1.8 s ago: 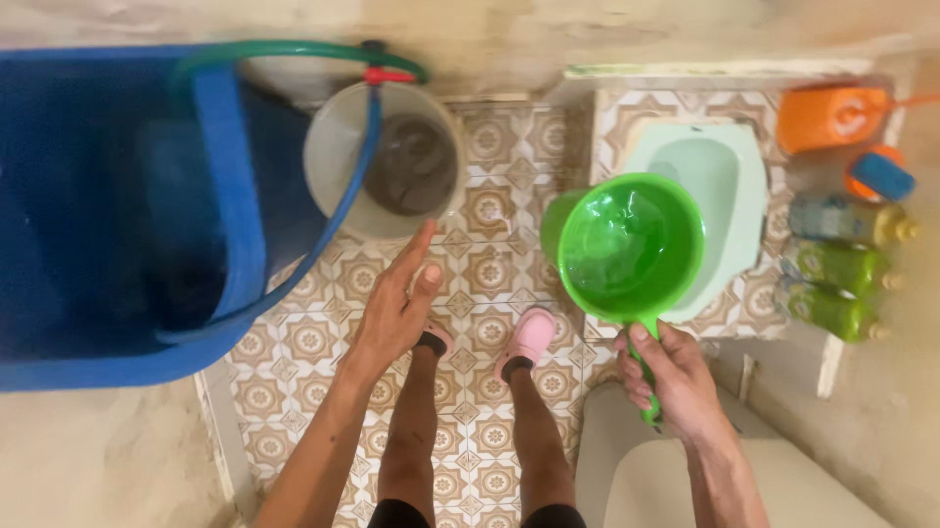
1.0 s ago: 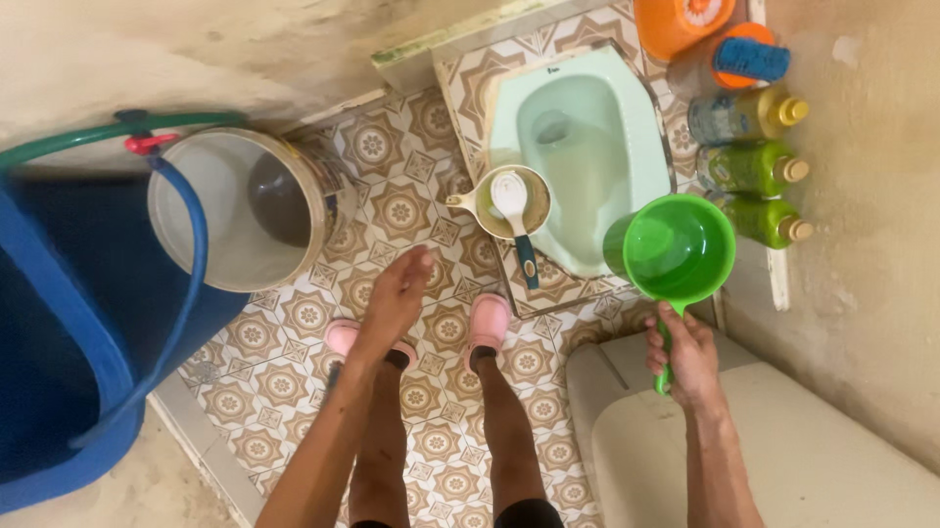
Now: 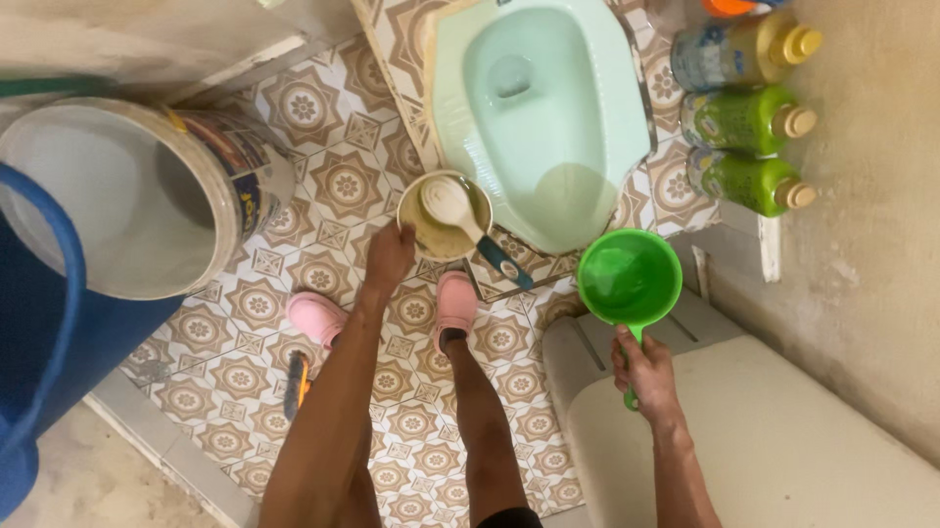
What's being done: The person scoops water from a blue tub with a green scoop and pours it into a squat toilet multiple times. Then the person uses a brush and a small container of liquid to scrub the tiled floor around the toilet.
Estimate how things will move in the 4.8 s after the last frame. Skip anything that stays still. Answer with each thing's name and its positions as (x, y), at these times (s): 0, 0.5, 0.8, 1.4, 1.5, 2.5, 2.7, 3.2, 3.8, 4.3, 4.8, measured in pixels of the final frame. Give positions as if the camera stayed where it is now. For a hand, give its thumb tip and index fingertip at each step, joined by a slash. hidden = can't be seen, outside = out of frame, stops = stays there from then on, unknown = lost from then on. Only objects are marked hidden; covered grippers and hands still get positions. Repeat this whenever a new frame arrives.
green plastic water scoop: (629, 279) (580, 269) (551, 264) (521, 237) (519, 232) (572, 275) (593, 286) (652, 296) (688, 273) (701, 249) (711, 203)
dirty cream plastic dipper: (445, 216) (384, 287) (330, 306) (301, 339) (300, 342) (332, 339) (362, 337) (498, 320) (666, 287) (675, 272) (565, 278)
white scrub brush with teal handle: (470, 227) (425, 289) (382, 301) (357, 331) (356, 333) (381, 333) (406, 334) (524, 328) (679, 297) (692, 280) (591, 284)
left hand: (409, 224)/(410, 229) (362, 305)/(367, 313) (321, 324)/(334, 320) (294, 351)/(310, 356) (293, 353)/(307, 358) (309, 347)/(313, 354) (328, 342)/(327, 356) (433, 316)/(422, 324) (568, 284)/(559, 291) (575, 274)/(568, 280) (487, 283)/(476, 296)
right hand: (620, 327)/(619, 348) (579, 318)/(580, 341) (551, 309)/(554, 333) (519, 275)/(523, 297) (519, 272)/(520, 294) (564, 312)/(568, 333) (584, 322)/(584, 339) (643, 333)/(636, 353) (668, 321)/(673, 323) (662, 295)/(662, 308) (653, 255)/(656, 260)

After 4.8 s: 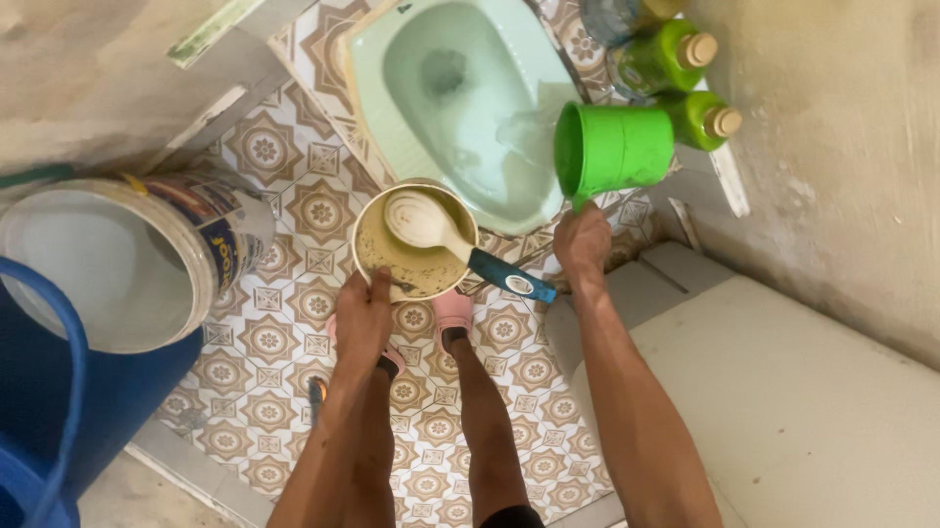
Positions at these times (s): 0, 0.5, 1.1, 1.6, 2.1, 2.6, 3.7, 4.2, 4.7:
green plastic water scoop: (609, 150) (572, 63) (297, 160) outside outside (27, 371) outside outside outside
dirty cream plastic dipper: (416, 242) (331, 286) (231, 423) (179, 506) outside outside outside outside outside
white scrub brush with teal handle: (458, 245) (372, 283) (260, 414) (201, 499) outside outside outside outside outside
left hand: (382, 267)/(383, 282) (294, 323)/(306, 334) (200, 467)/(217, 466) outside outside outside outside outside outside
right hand: (569, 212)/(576, 216) (553, 178)/(576, 132) (345, 268)/(352, 261) (80, 436)/(98, 416) outside (94, 363)/(97, 347) outside outside (10, 506)/(68, 503)

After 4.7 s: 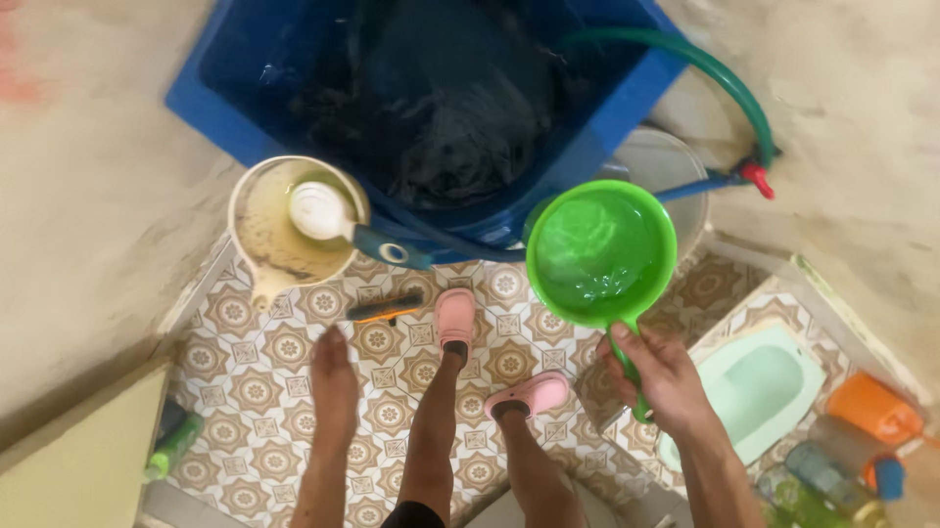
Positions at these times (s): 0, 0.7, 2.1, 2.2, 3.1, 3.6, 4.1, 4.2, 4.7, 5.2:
green plastic water scoop: (601, 255) (727, 386) outside outside outside outside outside outside outside outside
left hand: (335, 336)/(335, 325) (625, 333)/(621, 304) (772, 473)/(760, 445) (773, 476)/(758, 446) (774, 470)/(765, 441) (783, 471)/(765, 438) (778, 466)/(761, 435) (777, 466)/(760, 435) (767, 460)/(756, 429) (768, 436)/(762, 402)
right hand: (619, 328)/(605, 354) (719, 448)/(703, 460) outside outside outside outside outside outside outside outside

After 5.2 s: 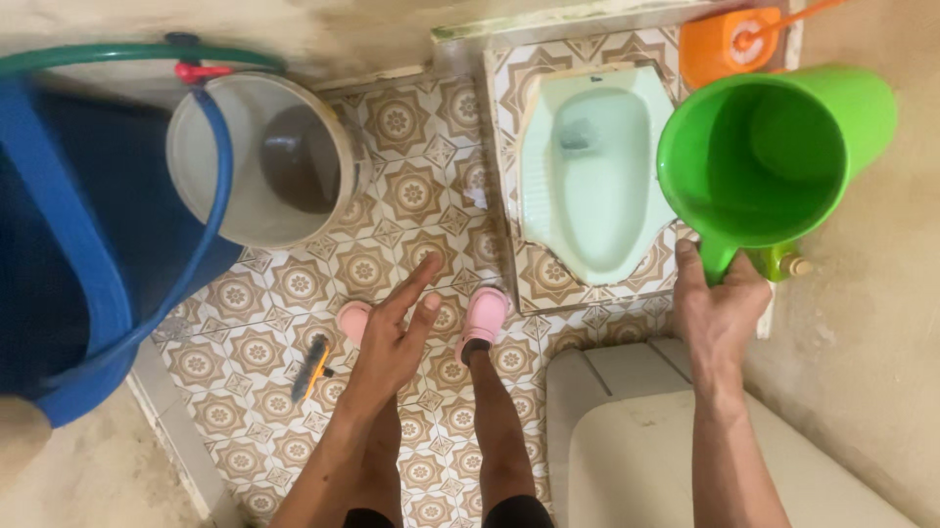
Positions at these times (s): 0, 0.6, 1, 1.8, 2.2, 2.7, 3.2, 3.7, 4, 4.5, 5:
green plastic water scoop: (767, 158) (555, 110) (316, 94) outside (77, 219) (54, 301) outside (238, 238) (429, 225) (593, 236) (666, 222)
left hand: (438, 298)/(434, 258) (272, 325)/(278, 281) (149, 372)/(155, 324) (116, 424)/(123, 386) (117, 428)/(122, 394) (131, 432)/(139, 398) (156, 411)/(168, 373) (191, 383)/(200, 341) (237, 351)/(241, 306) (370, 312)/(373, 269) (415, 300)/(418, 257)
right hand: (685, 245)/(690, 255) (519, 225)/(527, 235) (341, 216)/(362, 213) (119, 238)/(98, 222) (149, 244)/(162, 231) (103, 308)/(130, 316) (8, 329)/(53, 345) (305, 324)/(309, 341) (468, 318)/(464, 334) (602, 326)/(592, 339) (656, 297)/(647, 311)

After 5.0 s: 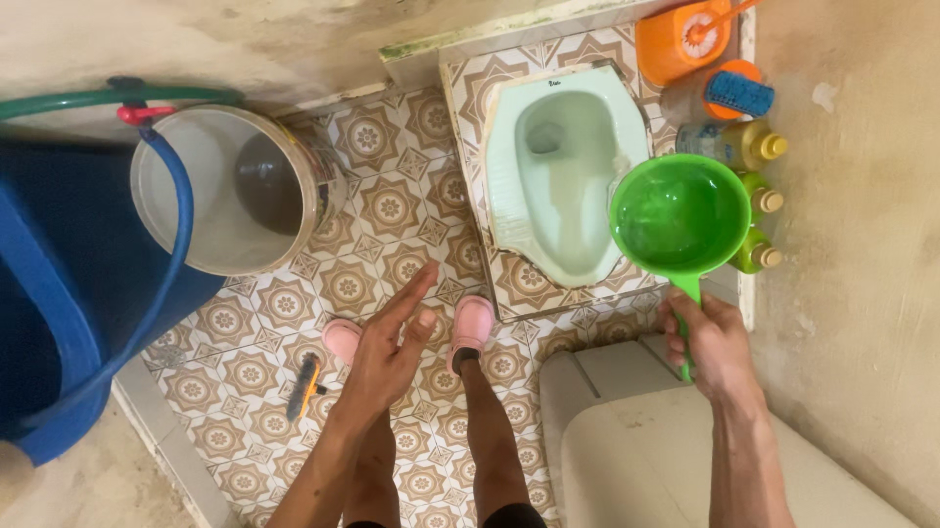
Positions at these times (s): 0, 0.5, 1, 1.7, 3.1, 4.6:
green plastic water scoop: (680, 216) (741, 205) (872, 193) hidden (647, 222) (67, 225)
left hand: (434, 313)/(432, 268) (445, 309)/(444, 266) (445, 306)/(443, 266) (445, 305)/(443, 266) (346, 344)/(346, 304) (102, 508)/(120, 472)
right hand: (676, 293)/(667, 308) (720, 282)/(706, 298) (806, 285)/(792, 307) outside/(927, 358) (617, 300)/(611, 308) (102, 282)/(98, 265)

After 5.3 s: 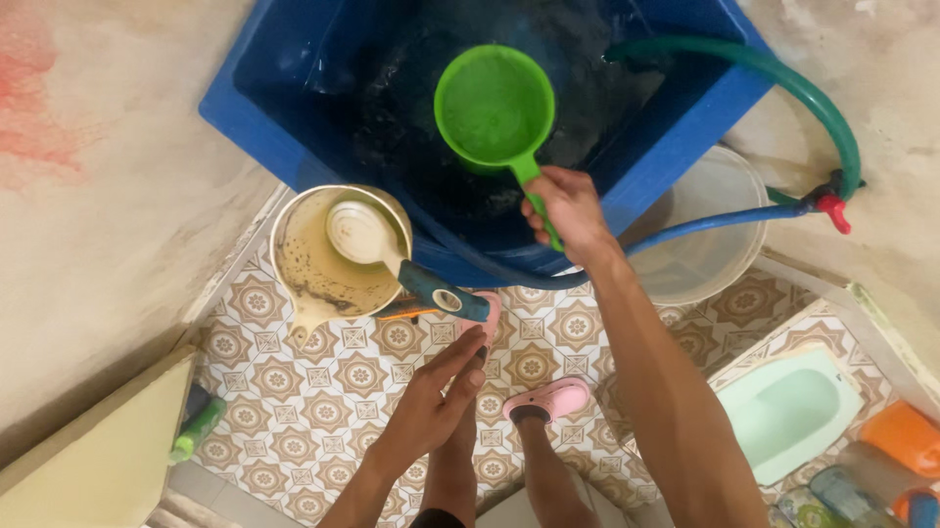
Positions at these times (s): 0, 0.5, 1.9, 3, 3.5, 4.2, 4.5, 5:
green plastic water scoop: (495, 107) (706, 114) (722, 99) stops
red tap handle: (834, 211) (834, 211) (864, 194) (869, 200) (920, 183) stops
left hand: (481, 373)/(481, 337) (520, 380)/(520, 342) (574, 370)/(568, 335) (566, 372)/(561, 336) (511, 358)/(507, 328) (435, 375)/(422, 363) (464, 400)/(457, 378) outside/(507, 517)
right hand: (528, 184)/(521, 190) (719, 246)/(706, 234) (820, 207)/(843, 206) (794, 222)/(792, 244) (694, 376)/(700, 382) (602, 475)/(597, 475) (575, 476)/(575, 463) outside

